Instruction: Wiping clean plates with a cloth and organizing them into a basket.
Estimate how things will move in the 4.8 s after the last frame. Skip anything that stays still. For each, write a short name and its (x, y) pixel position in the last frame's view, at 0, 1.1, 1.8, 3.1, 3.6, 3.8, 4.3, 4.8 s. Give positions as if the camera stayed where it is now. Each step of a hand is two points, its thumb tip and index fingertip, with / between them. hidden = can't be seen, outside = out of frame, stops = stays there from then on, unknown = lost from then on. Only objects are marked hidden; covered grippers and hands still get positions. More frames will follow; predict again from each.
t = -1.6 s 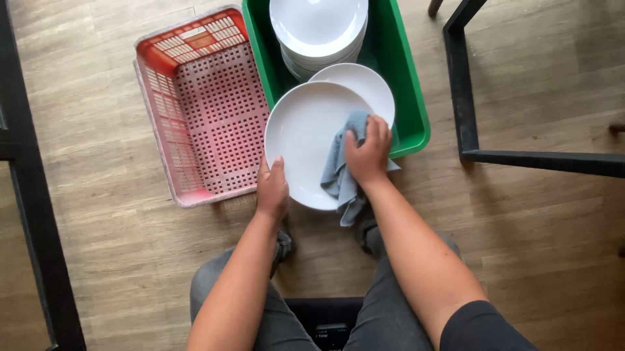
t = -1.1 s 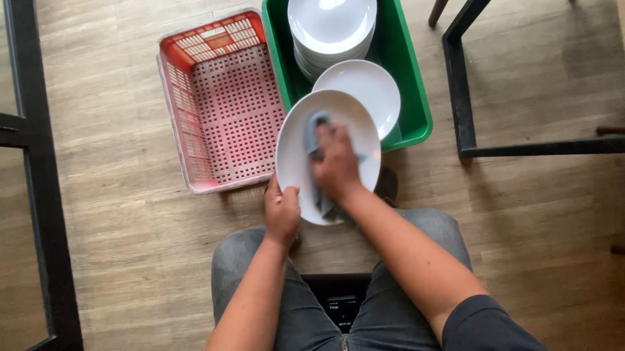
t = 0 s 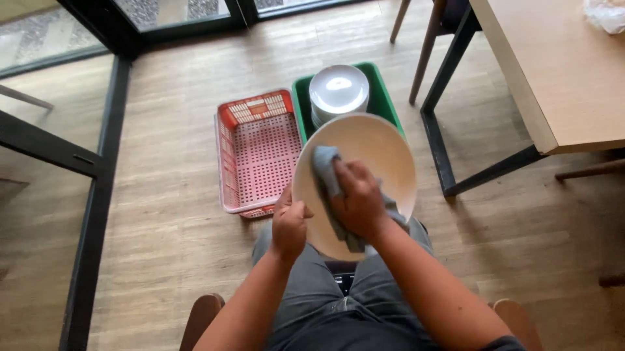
white round plate: (355, 185) (351, 244) (347, 249) (347, 248) (353, 245) (348, 248) stops
light blue cloth: (342, 195) (378, 243) (357, 225) (335, 245) (350, 259) (347, 262) (333, 249) (365, 225)
left hand: (310, 211)/(312, 176) (315, 230)/(322, 217) (313, 205)/(322, 207) (321, 235)/(318, 211) (325, 231)/(316, 202) (324, 236)/(315, 203) (319, 236)/(316, 210) (320, 215)/(318, 209)
right hand: (332, 190)/(332, 163) (377, 225)/(387, 201) (360, 221)/(359, 205) outside/(286, 331) unknown

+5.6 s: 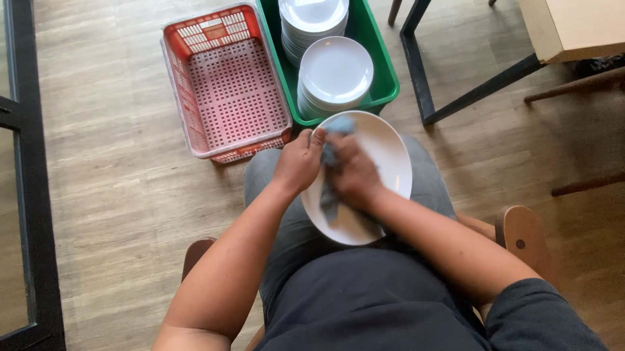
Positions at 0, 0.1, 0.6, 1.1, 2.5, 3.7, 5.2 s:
light blue cloth: (336, 161) (326, 191) (341, 158) (387, 149) (333, 202) (339, 165) (345, 162)
right hand: (334, 168)/(335, 140) (321, 195)/(319, 175) (337, 162)/(340, 133) (377, 154)/(385, 123) (338, 228)/(336, 210) (317, 187)/(312, 159) (330, 176)/(331, 142)

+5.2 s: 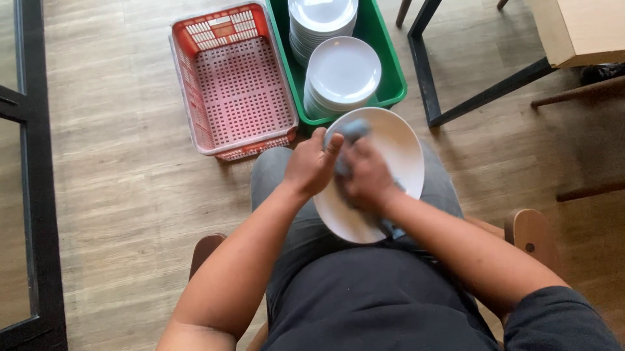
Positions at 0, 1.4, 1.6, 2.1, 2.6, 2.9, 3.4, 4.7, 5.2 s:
white round plate: (368, 175) (371, 172) (374, 170) (375, 169) (388, 183) (375, 181) (388, 192) (387, 183) (384, 181)
light blue cloth: (355, 161) (344, 192) (372, 161) (430, 155) (415, 147) (425, 167) (375, 159) (409, 156) (401, 146)
left hand: (340, 133)/(331, 142) (334, 126)/(333, 144) (339, 129)/(338, 140) (345, 145)/(337, 128) (349, 161)/(347, 155) (335, 162)/(331, 156) (349, 160)/(347, 165) (346, 163)/(344, 175) (341, 163)/(341, 172)
right hand: (340, 175)/(342, 141) (343, 215)/(338, 200) (375, 174)/(372, 162) (433, 148)/(444, 124) (417, 146)/(397, 135) (418, 161)/(418, 151) (387, 157)/(378, 144) (418, 140)/(414, 143) (418, 125)/(410, 127)

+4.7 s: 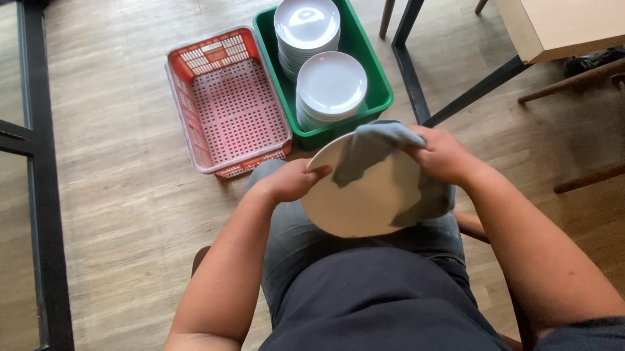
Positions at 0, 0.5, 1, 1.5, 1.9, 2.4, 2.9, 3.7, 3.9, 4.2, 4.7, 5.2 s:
white round plate: (371, 183) (368, 181) (363, 177) (370, 190) (364, 178) (372, 191) (370, 177) (364, 178) (386, 191) (374, 195) (378, 189) (387, 200)
light blue cloth: (391, 156) (381, 147) (398, 152) (361, 160) (399, 157) (349, 162) (376, 146) (392, 152) (342, 171) (344, 171) (367, 160) (374, 173)
left hand: (330, 167)/(331, 179) (326, 168)/(328, 176) (320, 173)/(319, 179) (323, 173)/(330, 173) (322, 161)/(323, 168) (322, 176)/(330, 175) (322, 164)/(323, 169) (321, 159)/(323, 166) (330, 172)/(332, 169) (327, 171)/(331, 178) (326, 167)/(328, 176) (339, 181)/(341, 179)
right hand: (396, 140)/(394, 144) (393, 127)/(388, 130) (409, 148)/(401, 150) (377, 148)/(373, 155) (408, 153)/(405, 161) (370, 150)/(369, 151) (402, 144)/(399, 152) (414, 157)/(409, 158) (388, 165)/(384, 164) (382, 168)/(375, 160) (415, 167)/(410, 162) (418, 170)/(408, 165)

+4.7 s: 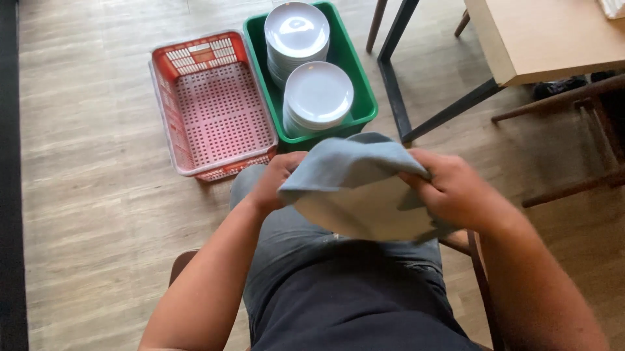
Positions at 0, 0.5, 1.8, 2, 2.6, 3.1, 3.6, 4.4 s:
white round plate: (366, 197) (375, 208) (358, 187) (356, 190) (281, 257) (276, 257) (267, 255) (275, 259)
light blue cloth: (356, 169) (362, 181) (392, 166) (395, 151) (279, 194) (240, 241) (305, 304) (332, 257)
left hand: (316, 174)/(318, 182) (327, 188)/(329, 186) (320, 157)/(315, 162) (304, 139)/(300, 144) (268, 168)/(294, 160) (262, 155)/(289, 159) (254, 168)/(280, 161) (280, 163)/(287, 164)
right hand: (402, 177)/(397, 171) (405, 179)/(395, 174) (413, 177)/(408, 172) (430, 187)/(419, 167) (343, 240)/(321, 207) (302, 229)/(274, 211) (358, 304)/(328, 286) (358, 293)/(344, 278)

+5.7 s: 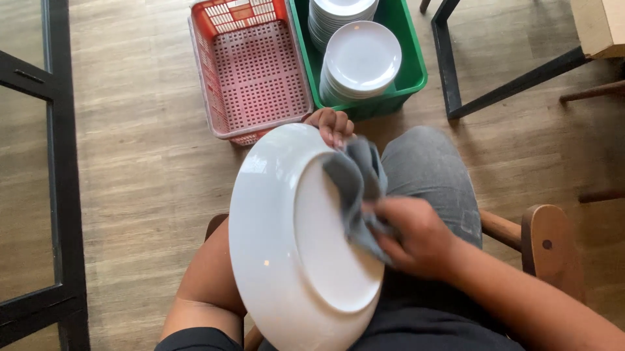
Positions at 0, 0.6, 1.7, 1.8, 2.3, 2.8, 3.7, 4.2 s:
white round plate: (306, 237) (306, 232) (359, 205) (388, 188) (403, 110) (309, 85) (263, 65) (260, 64)
light blue cloth: (359, 193) (354, 176) (413, 255) (452, 221) (459, 191) (379, 78) (342, 134) (349, 146)
left hand: (320, 129)/(327, 141) (321, 134)/(321, 135) (341, 125)/(362, 126) (349, 115)/(355, 121) (334, 105)/(330, 90) (293, 94)/(275, 91) (266, 83)/(256, 80) (263, 82)/(258, 87)
right hand: (371, 231)/(359, 212) (357, 204)/(366, 193) (431, 277)/(420, 243) (441, 285)/(455, 219) (474, 108)/(471, 123) (384, 55)/(401, 68) (345, 136)/(350, 135) (353, 148)/(357, 146)

